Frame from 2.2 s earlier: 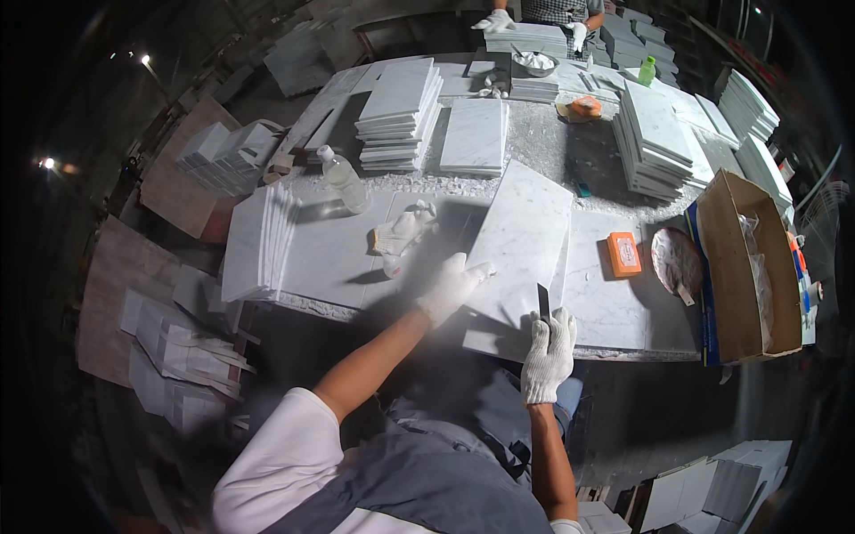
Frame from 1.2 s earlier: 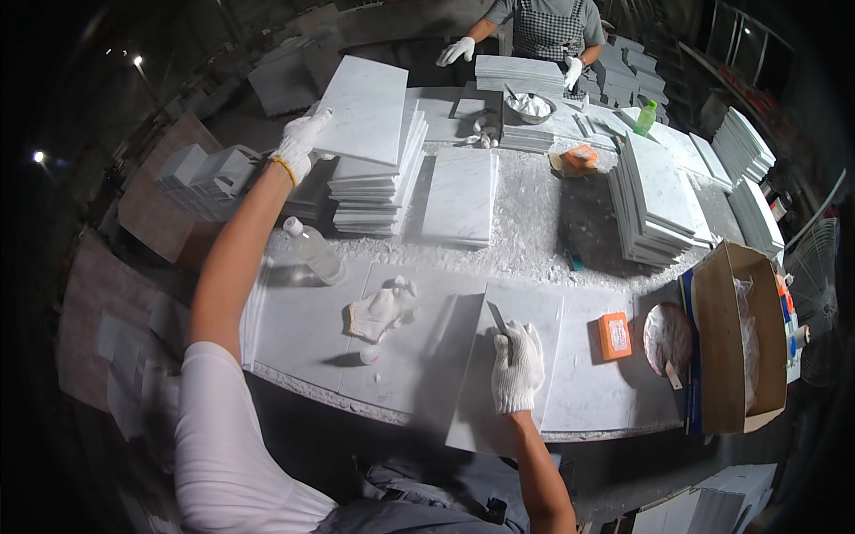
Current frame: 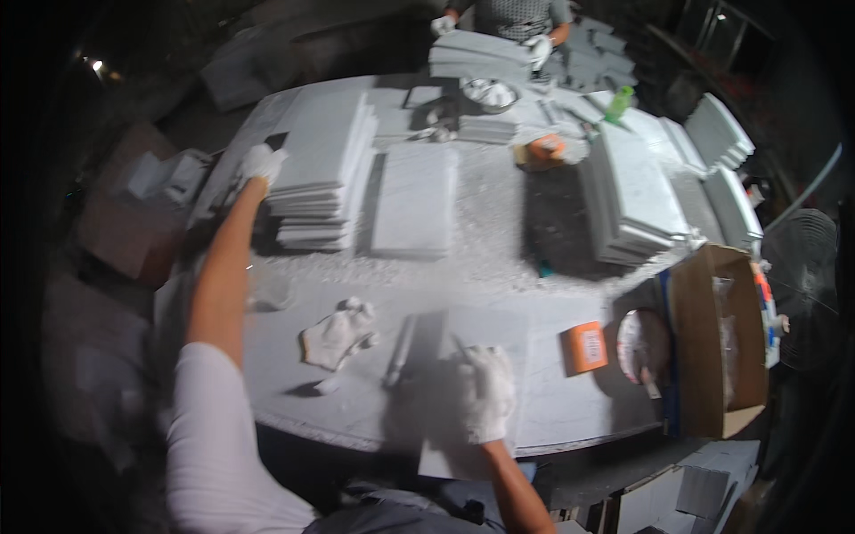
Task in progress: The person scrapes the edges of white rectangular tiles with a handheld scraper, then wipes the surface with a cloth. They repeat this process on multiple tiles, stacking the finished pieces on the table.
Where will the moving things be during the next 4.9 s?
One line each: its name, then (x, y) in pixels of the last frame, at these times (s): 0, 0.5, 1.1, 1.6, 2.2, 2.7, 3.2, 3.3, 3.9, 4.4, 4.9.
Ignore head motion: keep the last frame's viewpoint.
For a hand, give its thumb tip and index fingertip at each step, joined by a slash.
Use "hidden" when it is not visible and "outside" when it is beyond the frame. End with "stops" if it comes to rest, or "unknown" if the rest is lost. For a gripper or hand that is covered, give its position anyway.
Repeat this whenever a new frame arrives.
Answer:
flat metal scraper blade: (462, 351) (465, 347) (588, 506) (599, 523) (559, 524) (553, 518) (545, 475) (540, 478) (563, 475) (561, 481) (561, 486)
left hand: (288, 155)/(270, 160) (243, 106)/(226, 93) (531, 516)/(531, 507) outside/(570, 513) (575, 513)/(563, 513) (562, 525)/(551, 515) (508, 433)/(527, 400) (503, 336)/(502, 308) (508, 316)/(504, 293) (519, 348)/(522, 305) (478, 412)/(498, 376)
right hand: (473, 364)/(471, 357) (470, 367)/(474, 357) (572, 520)/(583, 501) outside/(593, 517) outside/(564, 517) (541, 529)/(536, 524) (530, 488)/(519, 478) (528, 491)/(519, 478) (543, 491)/(538, 481) stops

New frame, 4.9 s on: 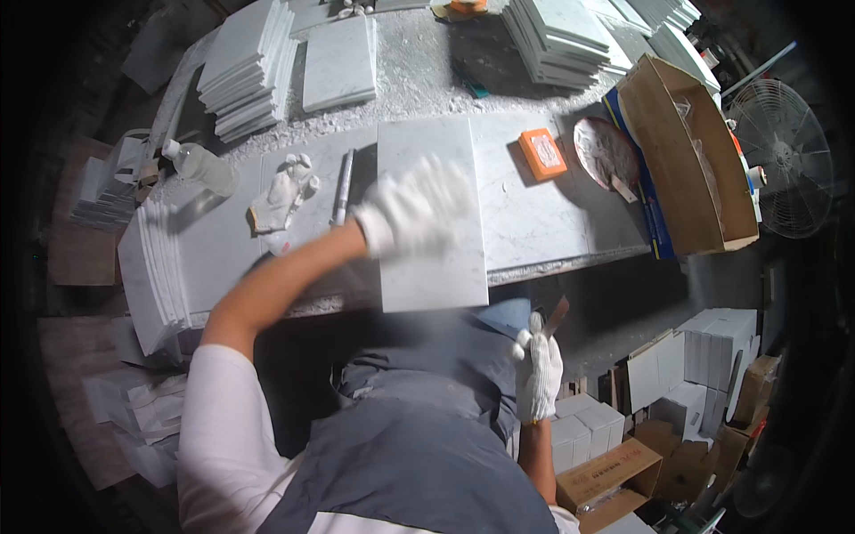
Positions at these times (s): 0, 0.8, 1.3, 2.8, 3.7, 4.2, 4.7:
flat metal scraper blade: (556, 318) (553, 317) (661, 347) (574, 330) (570, 347) (497, 351) (502, 338)
left hand: (439, 238)/(452, 198) (476, 395)/(469, 386) (494, 373)/(505, 356) (414, 96)/(417, 88) (482, 365)/(498, 350) (415, 328)/(422, 313) (389, 321)/(394, 299)
right hand: (538, 333)/(532, 321) (537, 335)/(530, 322) (667, 354)/(667, 328) (560, 346)/(540, 327) (571, 366)/(571, 346) (484, 370)/(477, 356) (500, 365)/(506, 331)

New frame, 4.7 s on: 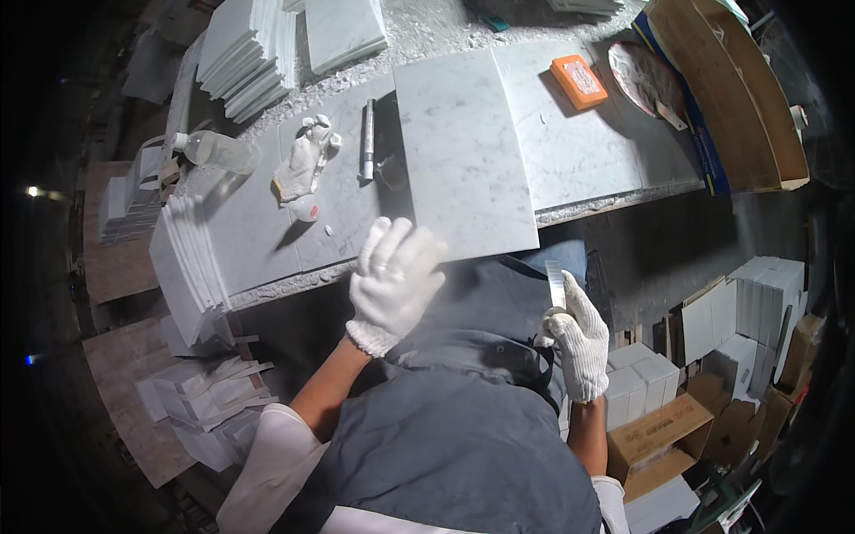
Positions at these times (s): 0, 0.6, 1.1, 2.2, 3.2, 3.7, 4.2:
flat metal scraper blade: (556, 286) (577, 244) (759, 162) (655, 96) (631, 98) (636, 100) (524, 134)
left hand: (431, 276)/(434, 250) (457, 276)/(456, 262) (466, 252)/(472, 233) (472, 233)/(482, 213) (476, 227)/(481, 211) (467, 235)/(471, 216) (479, 224)/(490, 207)
right hand: (555, 316)/(559, 278) (580, 271)/(582, 244) (744, 164)/(760, 144) (660, 120)/(664, 110) (641, 109)/(638, 101) (647, 114)/(644, 104) (547, 153)/(543, 139)

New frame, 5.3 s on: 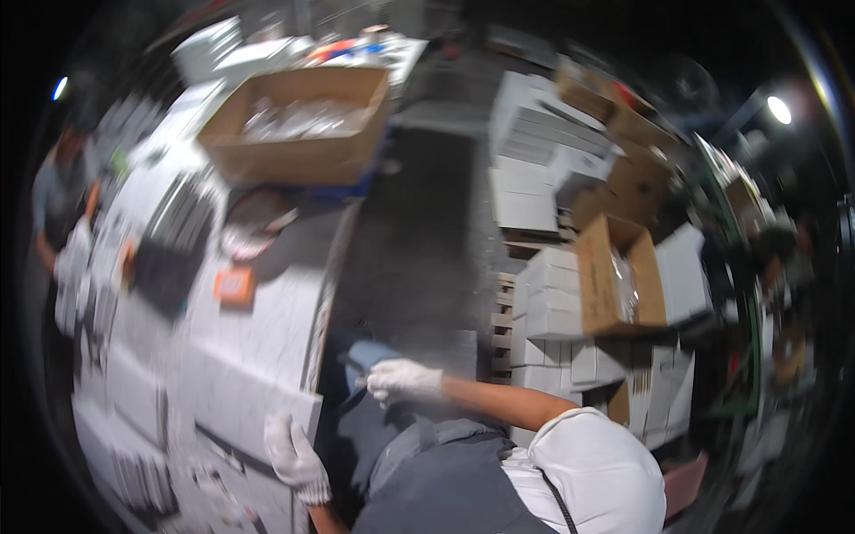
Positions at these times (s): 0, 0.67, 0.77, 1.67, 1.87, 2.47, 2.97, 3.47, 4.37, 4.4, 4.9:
flat metal scraper blade: (355, 367) (381, 350) (410, 344) (747, 225) (803, 185) (400, 315) (368, 357) (426, 260) (371, 361) stops
left hand: (296, 424)/(286, 414) (334, 377)/(322, 381) (333, 379)/(320, 381) (335, 380)/(321, 381) (333, 377)/(319, 379) (329, 375)/(312, 377) (328, 377)/(314, 377) (329, 378)/(315, 379) stops
right hand: (370, 380)/(365, 384) (393, 360)/(389, 365) (437, 341)/(436, 344) (758, 235)/(751, 230) (793, 196)/(785, 187) (415, 316)/(400, 301) (378, 374)/(368, 371) (439, 284)/(422, 276) (381, 374)/(371, 378) (380, 374)/(371, 378) (375, 370)/(377, 378)

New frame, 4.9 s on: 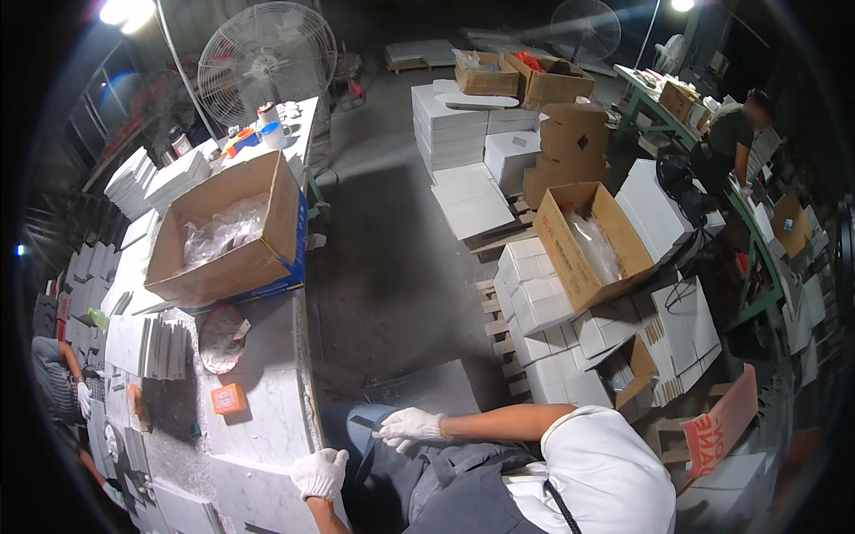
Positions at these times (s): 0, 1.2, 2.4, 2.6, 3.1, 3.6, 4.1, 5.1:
flat metal scraper blade: (366, 423) (370, 308) (256, 453) (251, 461) (256, 473) (250, 471) (259, 416) (344, 418)
small plastic glue bottle: hidden hidden outside outside outside outside outside (261, 518)
left hand: (346, 454)/(335, 462) (306, 448)/(303, 446) (329, 515)/(312, 514) (333, 510)/(316, 502) (337, 509)/(316, 502) (338, 509)/(315, 503) (331, 532)/outside (271, 518)/(247, 522)
right hand: (377, 433)/(382, 438) (377, 331)/(367, 331) (262, 443)/(258, 436) (253, 449)/(252, 444) (255, 459)/(259, 458) (247, 458)/(249, 456) (278, 421)/(271, 420) (357, 430)/(358, 435)

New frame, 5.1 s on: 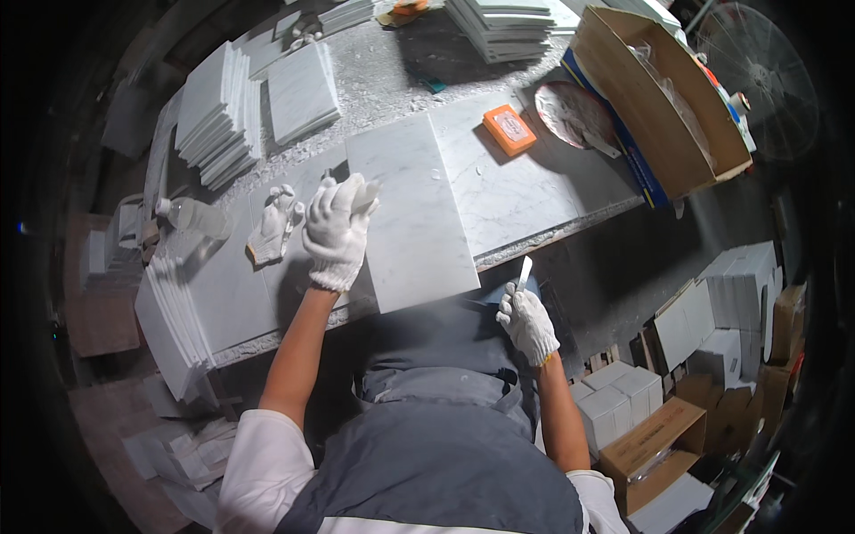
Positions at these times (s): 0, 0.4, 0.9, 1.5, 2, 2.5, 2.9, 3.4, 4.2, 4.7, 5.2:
flat metal scraper blade: (525, 272) (522, 274) (521, 272) (520, 273) (520, 274) (520, 274) (515, 270) (512, 272) (689, 323) (515, 286) (519, 283)
small plastic glue bottle: (366, 195) (395, 178) (403, 178) (412, 176) (413, 176) (415, 176) (334, 187) (261, 269) (272, 276) stops
left hand: (369, 206)/(353, 179) (380, 189)/(386, 160) (383, 180)/(393, 163) (382, 184)/(398, 162) (386, 183)/(399, 164) (385, 183)/(400, 164) (329, 194)/(316, 174) (263, 260)/(251, 260) (287, 288)/(254, 285) (355, 303)/(352, 306) (371, 278)/(364, 264)
right hand: (515, 289)/(508, 290) (512, 291)/(504, 290) (511, 290)/(505, 290) (511, 290)/(505, 290) (511, 290)/(505, 290) (512, 290)/(504, 290) (504, 288)/(501, 292) (505, 287)/(501, 291) (674, 329)/(672, 317) (513, 307)/(509, 298) (517, 303)/(511, 299)

